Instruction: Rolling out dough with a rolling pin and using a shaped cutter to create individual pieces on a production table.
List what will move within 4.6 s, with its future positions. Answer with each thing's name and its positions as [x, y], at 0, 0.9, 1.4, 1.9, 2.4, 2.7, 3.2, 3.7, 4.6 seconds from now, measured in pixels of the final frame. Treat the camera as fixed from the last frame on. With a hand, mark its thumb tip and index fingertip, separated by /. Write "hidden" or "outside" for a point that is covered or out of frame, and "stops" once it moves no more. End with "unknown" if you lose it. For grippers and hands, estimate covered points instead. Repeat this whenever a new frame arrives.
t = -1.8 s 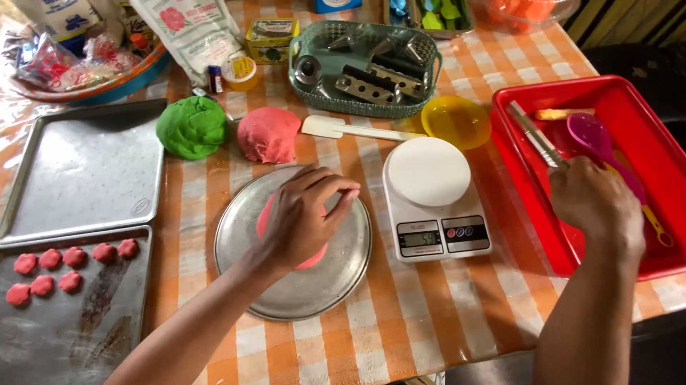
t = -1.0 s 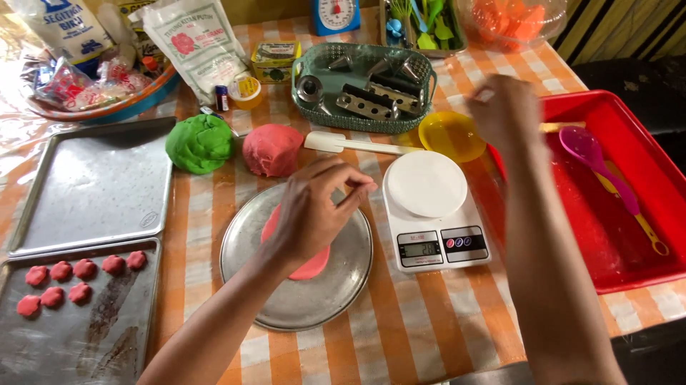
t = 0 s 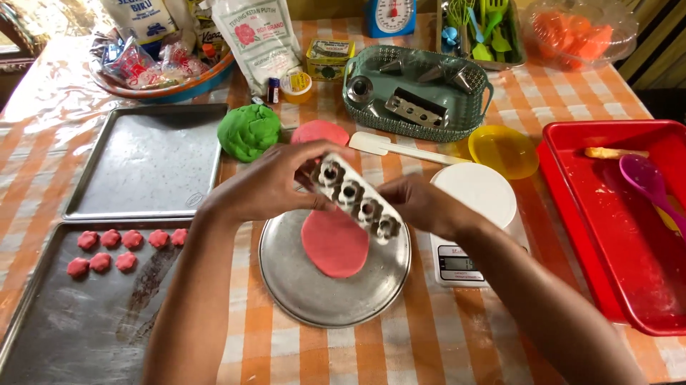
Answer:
metal four-flower cutter with black handle: [357, 198] [347, 209] [342, 205] [338, 207] [336, 206] [338, 204] [338, 191] [342, 202] [328, 188]
left hand: [340, 212]/[354, 154] [325, 223]/[340, 183] [323, 220]/[336, 183] [329, 222]/[331, 190] [334, 223]/[336, 198] [333, 224]/[340, 185] [337, 211]/[338, 162] [347, 222]/[350, 191] [315, 204]/[318, 161]
right hand: [367, 214]/[355, 210] [494, 160]/[498, 140] [441, 163]/[429, 118] [381, 215]/[361, 172] [361, 224]/[335, 206] [365, 233]/[346, 179] [390, 202]/[386, 168] [376, 220]/[353, 206] [403, 211]/[367, 193]

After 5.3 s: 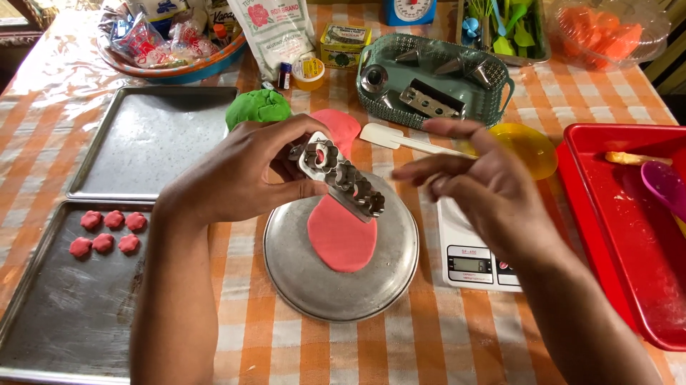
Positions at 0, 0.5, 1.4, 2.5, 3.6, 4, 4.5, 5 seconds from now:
metal four-flower cutter with black handle: [340, 176] [346, 185] [333, 162] [340, 144] [361, 213] [348, 221] stops
left hand: [328, 192]/[327, 143] [332, 201]/[339, 153] [320, 183]/[321, 122] [334, 170]/[333, 117] [320, 195]/[351, 158] [337, 183]/[355, 176] [339, 180]/[356, 179] [339, 179]/[355, 183]
right hand: [444, 186]/[430, 132] [397, 219]/[371, 192] [397, 221]/[373, 171] [425, 184]/[403, 143] [363, 208]/[365, 215] [344, 211]/[351, 223] stops

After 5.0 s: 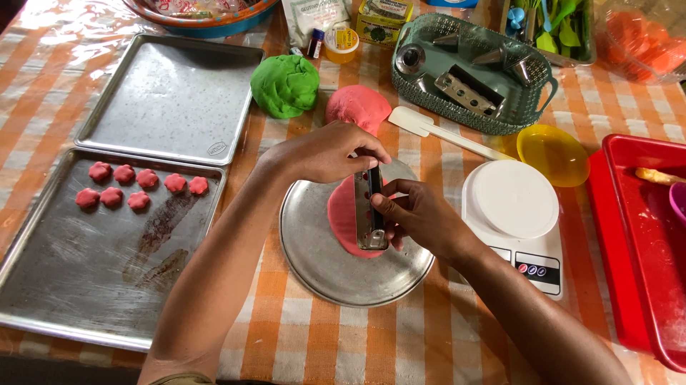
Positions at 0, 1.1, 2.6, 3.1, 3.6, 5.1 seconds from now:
left hand: [373, 159]/[388, 166] [387, 175]/[386, 167] [348, 173]/[374, 159] [336, 170]/[344, 165] [333, 168]/[328, 167] [333, 155]/[337, 166]
right hand: [373, 197]/[376, 207] [369, 201]/[376, 208] [362, 189]/[377, 159] stops

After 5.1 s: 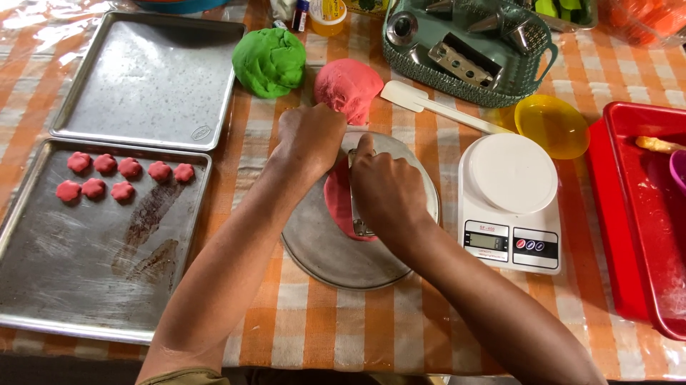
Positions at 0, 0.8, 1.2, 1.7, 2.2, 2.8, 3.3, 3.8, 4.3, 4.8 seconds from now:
left hand: [323, 134]/[328, 146] [325, 132]/[331, 142] [323, 134]/[328, 145] [325, 134]/[330, 145] [324, 133]/[329, 144] [325, 134]/[329, 144] [325, 134]/[329, 147] [326, 132]/[332, 144] [323, 138]/[330, 146] [380, 203]/[357, 166]
right hand: [372, 177]/[372, 138] [374, 177]/[372, 146] [376, 174]/[375, 145] [376, 180]/[379, 146] [371, 175]/[375, 146] [375, 177]/[378, 147] [379, 181]/[381, 153] [379, 179]/[379, 154] [363, 164]/[377, 144] [389, 180]/[392, 155]

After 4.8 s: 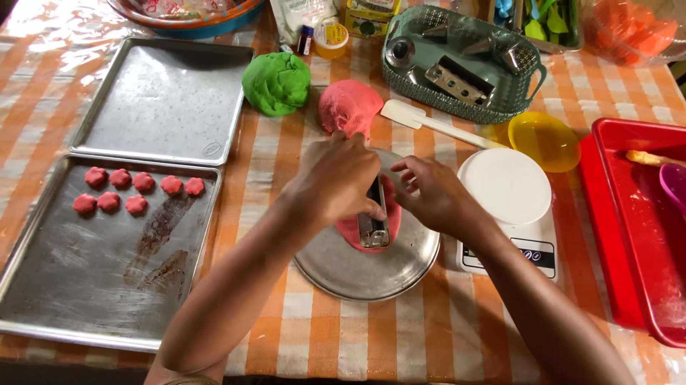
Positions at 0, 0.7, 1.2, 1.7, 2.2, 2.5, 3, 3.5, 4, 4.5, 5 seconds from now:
flattened pink dough sheet: [355, 222] [355, 222] [404, 207] [410, 206] [410, 210] [413, 209] [412, 208] [411, 209] [371, 207] [364, 208] [364, 208]
left hand: [382, 215]/[359, 180] [388, 224]/[365, 188] [381, 224]/[360, 191] [387, 221]/[358, 189] [376, 218]/[361, 186] [384, 216]/[362, 184] [377, 214]/[363, 184] [376, 218]/[368, 174] [370, 150]/[369, 155] [348, 159]/[375, 149] [352, 174]/[372, 154]
right hand: [389, 193]/[392, 170] [386, 204]/[388, 173] [396, 201]/[388, 173] [420, 202]/[405, 197] [395, 188]/[394, 175] [416, 176]/[415, 166] [395, 172]/[385, 156] [398, 168]/[373, 145] [399, 169]/[381, 151] [395, 170]/[381, 150] [390, 175]/[380, 165]

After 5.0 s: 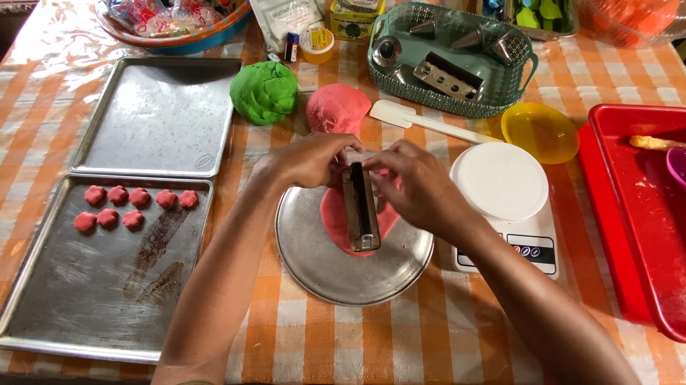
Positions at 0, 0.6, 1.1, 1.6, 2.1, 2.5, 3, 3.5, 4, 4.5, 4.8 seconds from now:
flattened pink dough sheet: [340, 215] [339, 215] [338, 216] [330, 215] [336, 230] [361, 236] [394, 207] [382, 168] [387, 174] [391, 142] [385, 145]
left hand: [341, 179]/[360, 157] [335, 188]/[348, 158] [342, 202]/[353, 170] [335, 226]/[341, 158] [351, 254]/[335, 169] [386, 276]/[359, 176] [395, 217]/[397, 168] [342, 152]/[371, 123] [352, 158]/[384, 137] [365, 158]/[374, 122] [397, 164]/[390, 104]
right hand: [374, 178]/[364, 168] [347, 208]/[344, 174] [346, 211]/[343, 178] [347, 210]/[345, 178] [348, 211]/[348, 177] [358, 209]/[345, 183] [402, 200]/[363, 187] [384, 171]/[391, 158] [386, 180]/[393, 155] [397, 154]/[397, 125] [395, 145]/[408, 121]

